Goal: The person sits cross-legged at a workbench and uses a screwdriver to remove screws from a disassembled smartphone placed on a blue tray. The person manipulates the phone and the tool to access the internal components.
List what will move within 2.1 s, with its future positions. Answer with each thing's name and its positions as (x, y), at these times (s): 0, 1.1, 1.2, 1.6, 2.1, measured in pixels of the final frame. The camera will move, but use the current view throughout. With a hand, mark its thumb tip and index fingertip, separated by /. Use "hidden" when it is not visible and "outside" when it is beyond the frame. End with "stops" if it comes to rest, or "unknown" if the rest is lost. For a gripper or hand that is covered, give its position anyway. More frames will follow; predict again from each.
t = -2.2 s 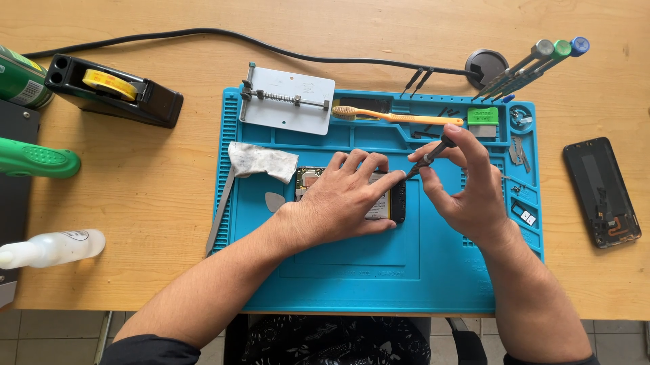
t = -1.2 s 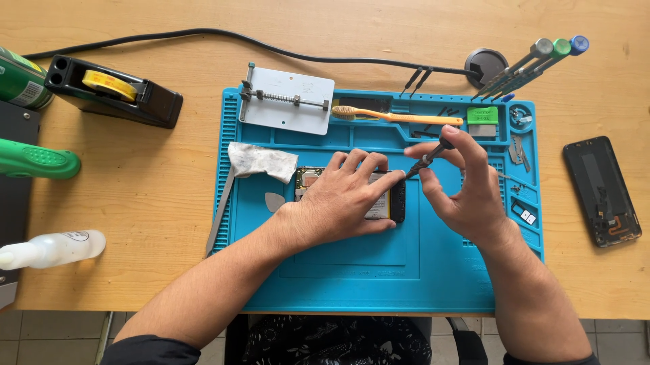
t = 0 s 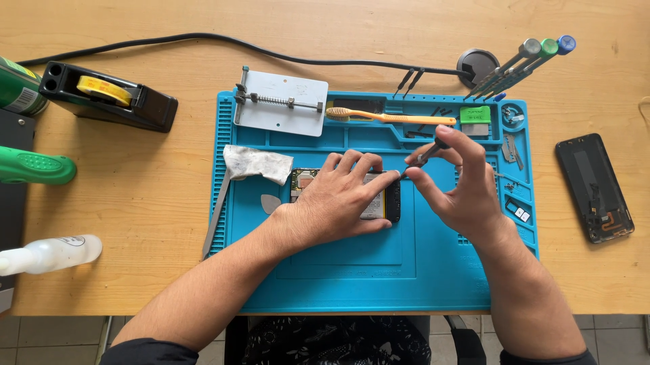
right hand: (409, 173)/(439, 128) (407, 173)/(443, 135) (406, 174)/(442, 137) (406, 171)/(452, 130) (409, 169)/(440, 140)

